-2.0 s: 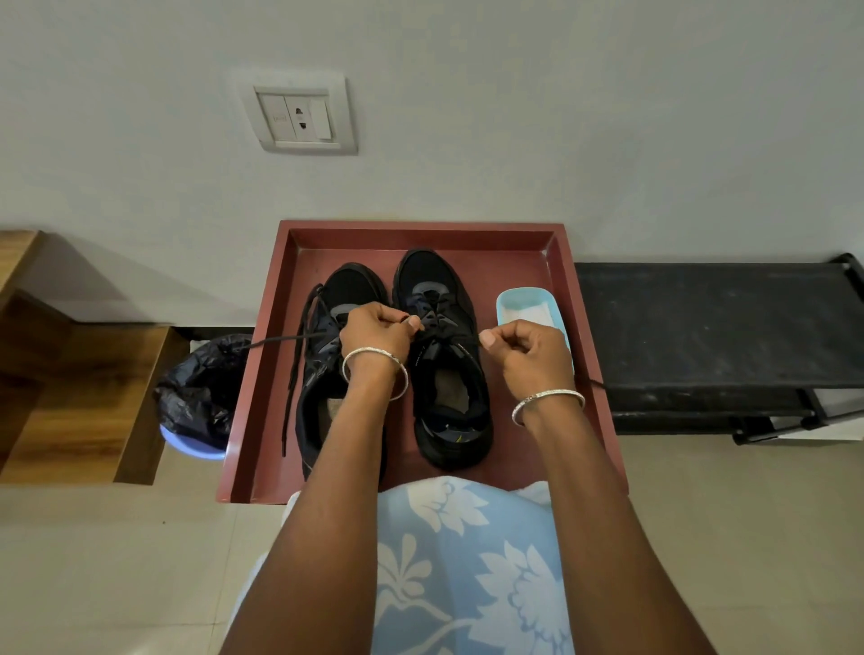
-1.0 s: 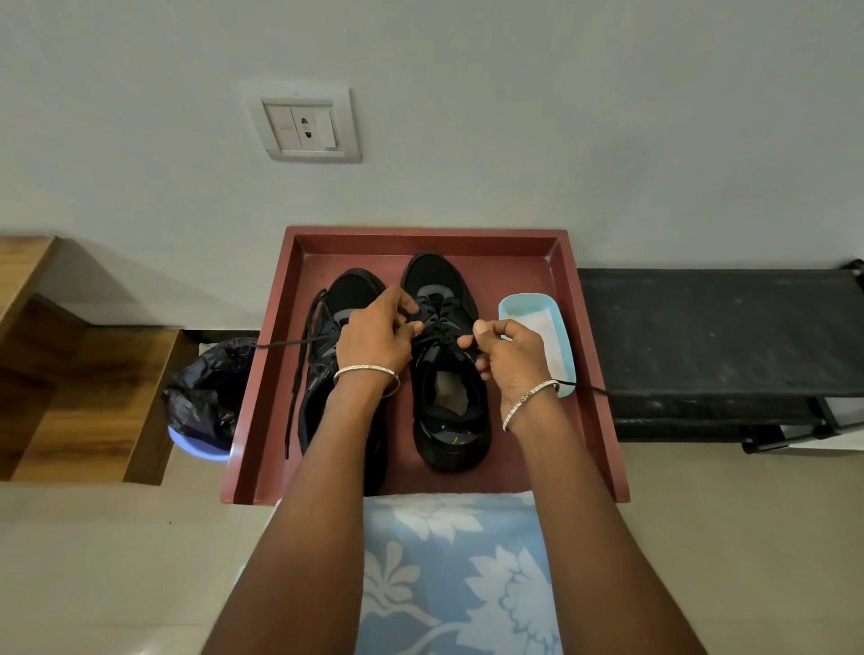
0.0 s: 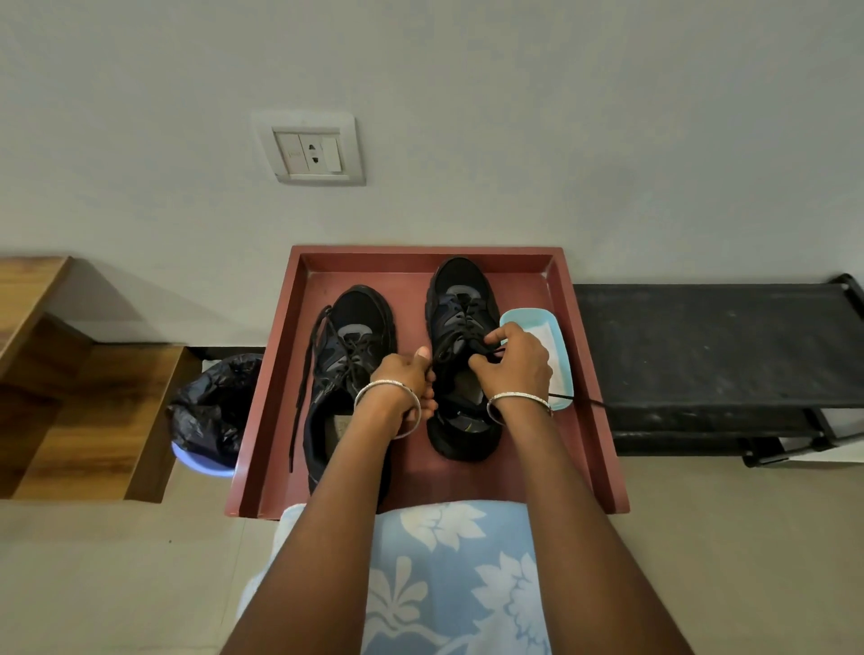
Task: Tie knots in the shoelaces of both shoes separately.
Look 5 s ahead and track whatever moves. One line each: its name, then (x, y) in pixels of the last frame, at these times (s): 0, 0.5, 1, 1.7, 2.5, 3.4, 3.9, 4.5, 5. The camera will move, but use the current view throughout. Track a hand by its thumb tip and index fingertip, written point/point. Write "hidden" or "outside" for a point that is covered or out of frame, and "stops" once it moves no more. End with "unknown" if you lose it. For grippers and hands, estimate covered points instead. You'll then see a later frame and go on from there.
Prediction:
black sneaker with laces: (462, 358) (461, 360) (413, 335) stops
left hand: (425, 348)/(433, 381) (398, 391)/(393, 399) (327, 401)/(320, 373) (360, 386)/(337, 342) (319, 335)/(303, 346) (346, 352)/(354, 336) (346, 348)/(350, 340) (351, 340)/(355, 336) (336, 331)/(345, 332)
right hand: (473, 354)/(490, 340) (472, 353)/(472, 343) (343, 362)/(354, 367) (525, 277)/(496, 292) (374, 339)/(375, 340) (379, 338)/(371, 339) (372, 344)/(369, 342) (377, 338)/(377, 341) (377, 335)/(377, 338)

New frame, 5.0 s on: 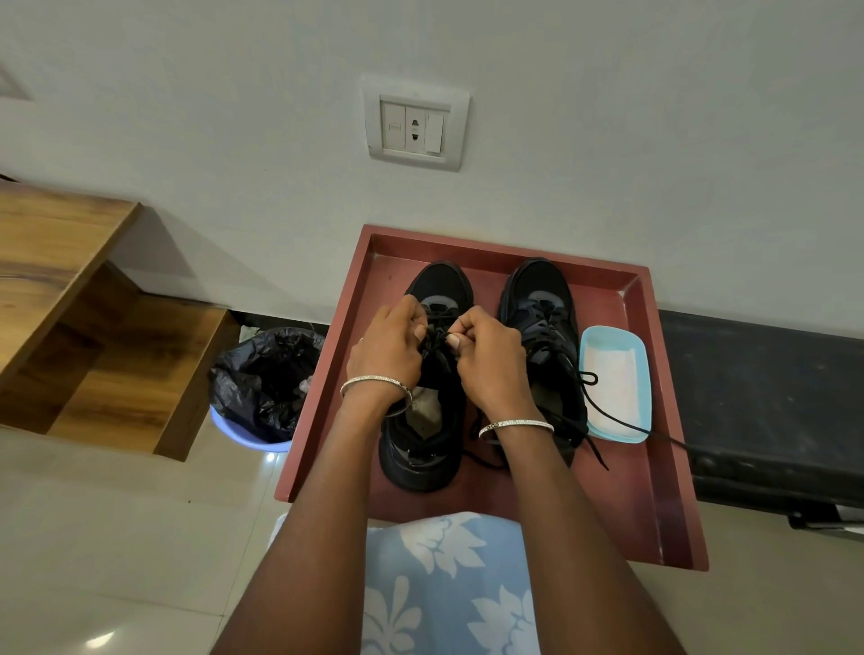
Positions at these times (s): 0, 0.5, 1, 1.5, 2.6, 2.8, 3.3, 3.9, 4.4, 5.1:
left hand: (411, 323)/(422, 326) (423, 367)/(415, 320) (427, 357)/(406, 323) (434, 364)/(399, 332) (414, 327)/(424, 327) (412, 317)/(419, 318) (414, 331)/(426, 325) (416, 325)/(426, 325) (404, 327)/(414, 323) (409, 337)/(392, 347)
right hand: (452, 333)/(452, 336) (445, 348)/(443, 343) (461, 325)/(454, 328) (450, 331)/(447, 333) (455, 338)/(453, 335) (451, 338)/(450, 337) (454, 338)/(449, 337) (455, 337)/(449, 336) (463, 347)/(449, 340) (475, 367)/(470, 399)

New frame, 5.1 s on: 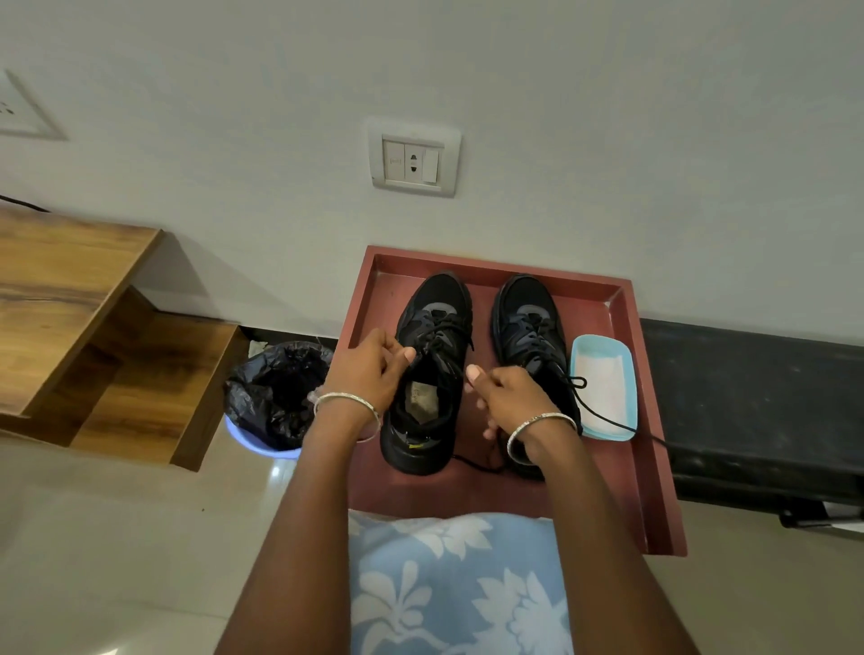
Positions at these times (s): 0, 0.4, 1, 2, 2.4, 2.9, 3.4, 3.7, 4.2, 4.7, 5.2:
black sneaker with laces: (428, 371) (436, 381) (434, 372) (428, 375) (426, 366) (429, 367) (427, 450) (425, 550) (425, 632) stops
left hand: (411, 347)/(395, 357) (422, 372)/(391, 373) (450, 375)/(411, 345) (396, 263)/(404, 309) (380, 80)/(396, 124) outside outside outside unknown
right hand: (471, 374)/(468, 403) (524, 296)/(496, 336) (536, 76)/(501, 126) (401, 385)/(451, 371) (399, 385)/(459, 371) (402, 389)/(458, 368) (559, 298)/(533, 280) outside unknown

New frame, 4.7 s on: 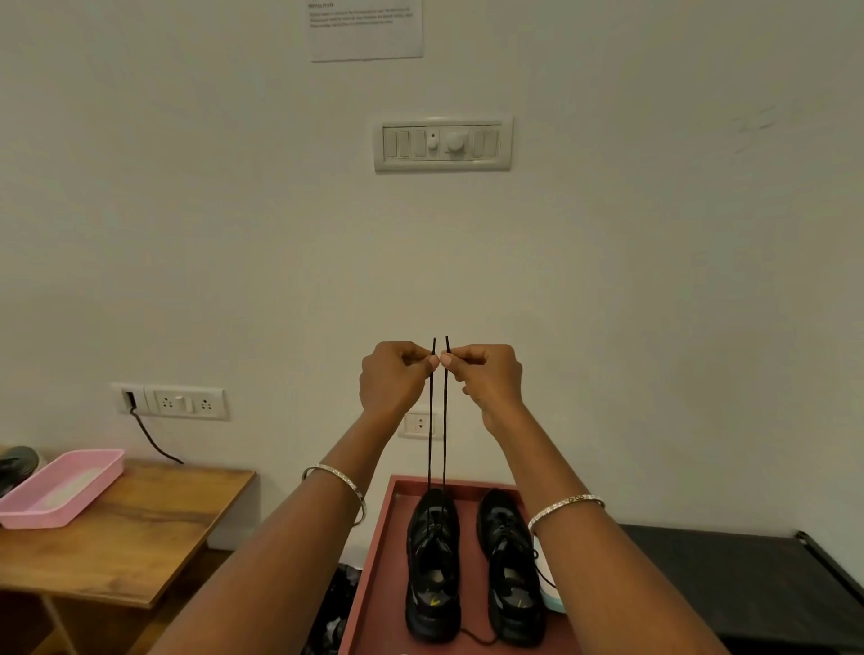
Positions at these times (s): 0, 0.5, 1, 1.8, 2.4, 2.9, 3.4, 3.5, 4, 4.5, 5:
left hand: (437, 355)/(434, 357) (445, 371)/(450, 367) (462, 377)/(454, 382) (438, 370)/(431, 373) (344, 413)/(348, 411) (307, 476)/(296, 478) (383, 533)/(377, 513) (410, 532)/(409, 523) (421, 540)/(424, 545) (409, 534)/(413, 538) (423, 542)/(417, 550)
right hand: (441, 354)/(447, 353) (458, 367)/(461, 366) (465, 366)/(457, 380) (440, 386)/(443, 394) (541, 437)/(544, 440) (542, 549)/(547, 560) (504, 549)/(510, 530) (477, 549)/(480, 537) (453, 547)/(453, 551) (460, 549)/(460, 550) (449, 545)/(455, 559)

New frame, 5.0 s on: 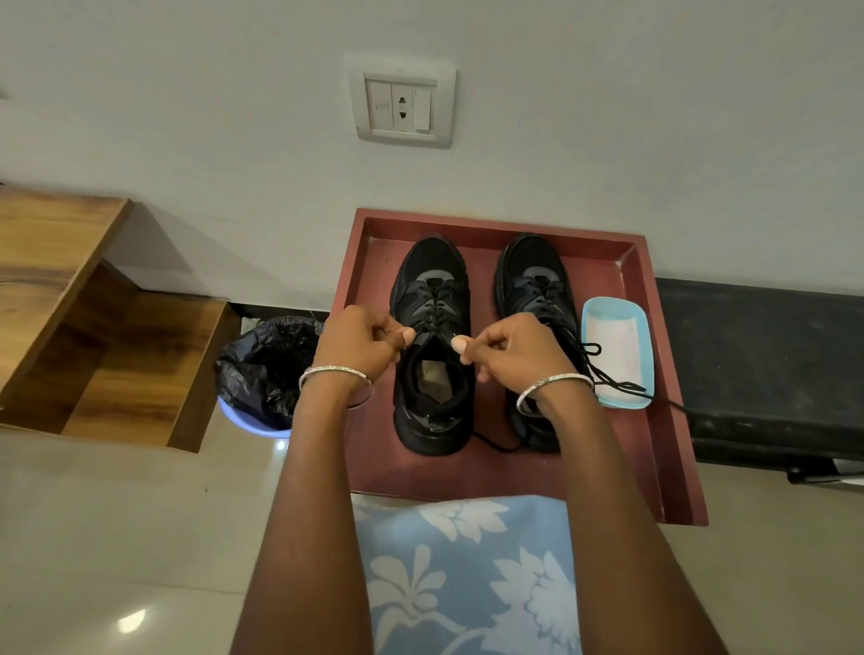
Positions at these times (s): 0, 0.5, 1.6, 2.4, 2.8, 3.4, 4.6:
left hand: (410, 331)/(401, 349) (390, 283)/(402, 293) (435, 299)/(436, 285) (437, 302)/(429, 300) (422, 303)/(430, 300) (425, 298)/(424, 303) (402, 305)/(399, 307)
right hand: (456, 340)/(464, 361) (476, 283)/(458, 292) (445, 294)/(444, 288) (448, 282)/(440, 290) (445, 288)/(457, 285) (456, 322)/(448, 303) (477, 322)/(478, 334)

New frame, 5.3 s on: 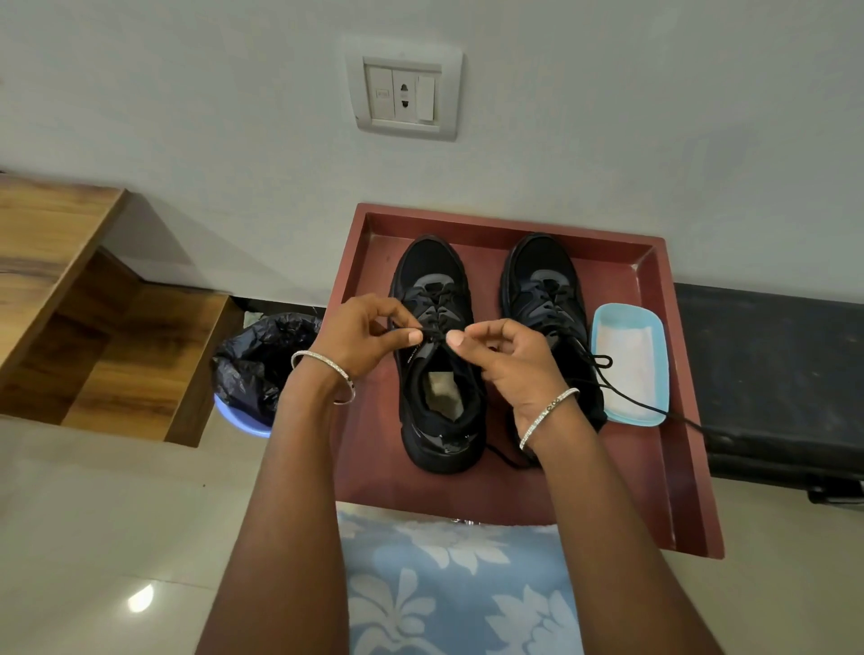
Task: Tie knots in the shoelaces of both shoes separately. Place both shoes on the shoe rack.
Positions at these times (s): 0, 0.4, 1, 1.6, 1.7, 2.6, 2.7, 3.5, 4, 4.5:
black sneaker with laces: (549, 328) (549, 328) (549, 328) (549, 328) (546, 346) (531, 346) (551, 339) outside (802, 367) (810, 376)
black sneaker with laces: (437, 354) (437, 353) (434, 358) (438, 382) (439, 384) (449, 308) (464, 287) outside (778, 329) (774, 336)
left hand: (422, 333)/(418, 331) (412, 309)/(418, 336) (395, 364)/(389, 377) (456, 460)/(426, 421) (480, 476)/(442, 415) (507, 443)/(463, 427) (530, 446)/(481, 424) outside (852, 441)/(797, 425) (828, 459)/(788, 409)
right hand: (449, 344)/(464, 338) (469, 338)/(465, 337) (489, 367)/(491, 366) (539, 497)/(534, 478) (553, 500)/(577, 455) (527, 456)/(569, 430) (552, 460)/(597, 429) outside outside outside

